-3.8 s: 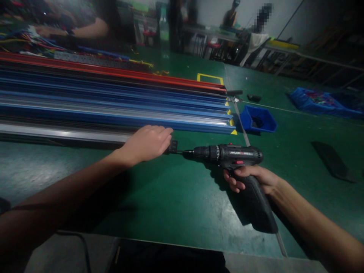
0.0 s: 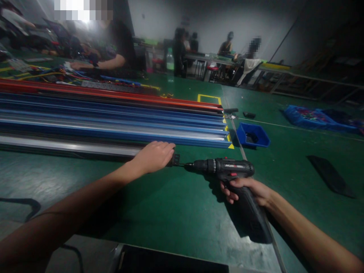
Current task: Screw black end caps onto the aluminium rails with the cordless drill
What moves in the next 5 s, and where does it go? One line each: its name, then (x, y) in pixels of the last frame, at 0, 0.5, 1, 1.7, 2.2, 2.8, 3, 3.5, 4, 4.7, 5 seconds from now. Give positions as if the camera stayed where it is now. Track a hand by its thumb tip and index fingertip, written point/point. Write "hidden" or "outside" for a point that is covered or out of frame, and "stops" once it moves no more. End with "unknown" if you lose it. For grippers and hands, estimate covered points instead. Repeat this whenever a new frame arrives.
black cordless drill: (229, 173) (230, 173) (230, 174) (229, 174) (230, 175) (229, 174) (229, 174) (229, 173) (244, 170) (272, 157) (263, 163)
left hand: (173, 152)/(174, 147) (172, 152)/(174, 146) (173, 152)/(174, 147) (173, 152)/(174, 147) (173, 151)/(174, 147) (173, 152)/(174, 147) (173, 152)/(174, 147) (173, 152)/(174, 146) (173, 151)/(174, 146) (185, 154)/(187, 144) (210, 165)/(213, 159)
right hand: (232, 184)/(223, 187) (231, 185)/(224, 189) (232, 185)/(225, 189) (231, 185)/(223, 188) (231, 185)/(224, 188) (230, 185)/(225, 188) (232, 185)/(223, 188) (231, 184)/(222, 186) (247, 182)/(231, 180) (273, 165)/(263, 153) (263, 172)/(249, 165)

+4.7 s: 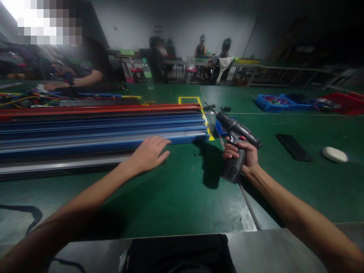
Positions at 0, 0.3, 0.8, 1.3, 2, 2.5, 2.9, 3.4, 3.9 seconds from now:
black cordless drill: (237, 140) (230, 145) (225, 152) (220, 153) (216, 155) (215, 159) (216, 162) (216, 165) (220, 161)
small black screw: (195, 155) hidden hidden hidden hidden hidden hidden hidden (164, 151)
left hand: (169, 152)/(170, 143) (193, 158)/(196, 152) (192, 159)/(192, 160) (185, 168)/(188, 165) (183, 166)/(186, 163) (174, 163)/(180, 159) (175, 163)/(180, 160) (173, 160)/(178, 158) (162, 153)/(164, 151)
right hand: (238, 146)/(231, 138) (231, 153)/(221, 150) (225, 159)/(214, 158) (221, 160)/(210, 160) (218, 159)/(207, 162) (221, 167)/(207, 171) (222, 170)/(205, 176) (222, 173)/(205, 176) (226, 169)/(209, 172)

